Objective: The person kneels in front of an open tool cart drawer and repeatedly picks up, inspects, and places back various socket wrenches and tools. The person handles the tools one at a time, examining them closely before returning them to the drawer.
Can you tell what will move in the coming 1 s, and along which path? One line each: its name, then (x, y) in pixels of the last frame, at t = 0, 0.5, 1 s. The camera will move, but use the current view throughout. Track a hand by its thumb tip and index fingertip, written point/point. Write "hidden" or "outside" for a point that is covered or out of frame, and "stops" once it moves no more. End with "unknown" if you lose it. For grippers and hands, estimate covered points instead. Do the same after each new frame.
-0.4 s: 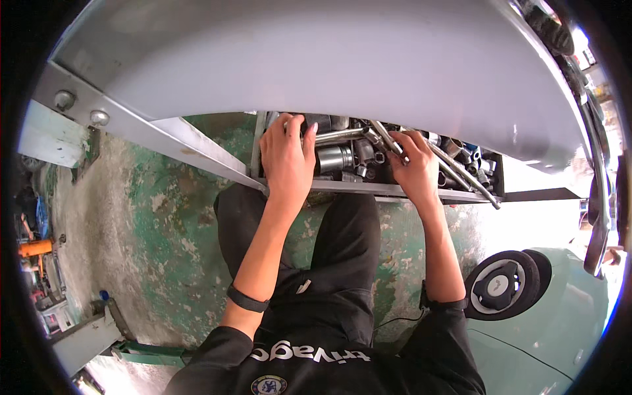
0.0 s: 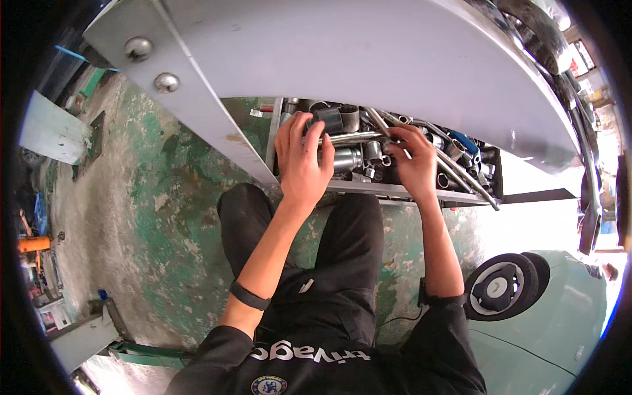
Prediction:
long silver deep socket: hidden (386, 181) (368, 180)
left hand: (325, 138)/(321, 125) (372, 198)/(368, 172) (356, 200)/(333, 179)
right hand: (394, 148)/(394, 128) (415, 184)/(423, 147) (400, 181)/(401, 151)

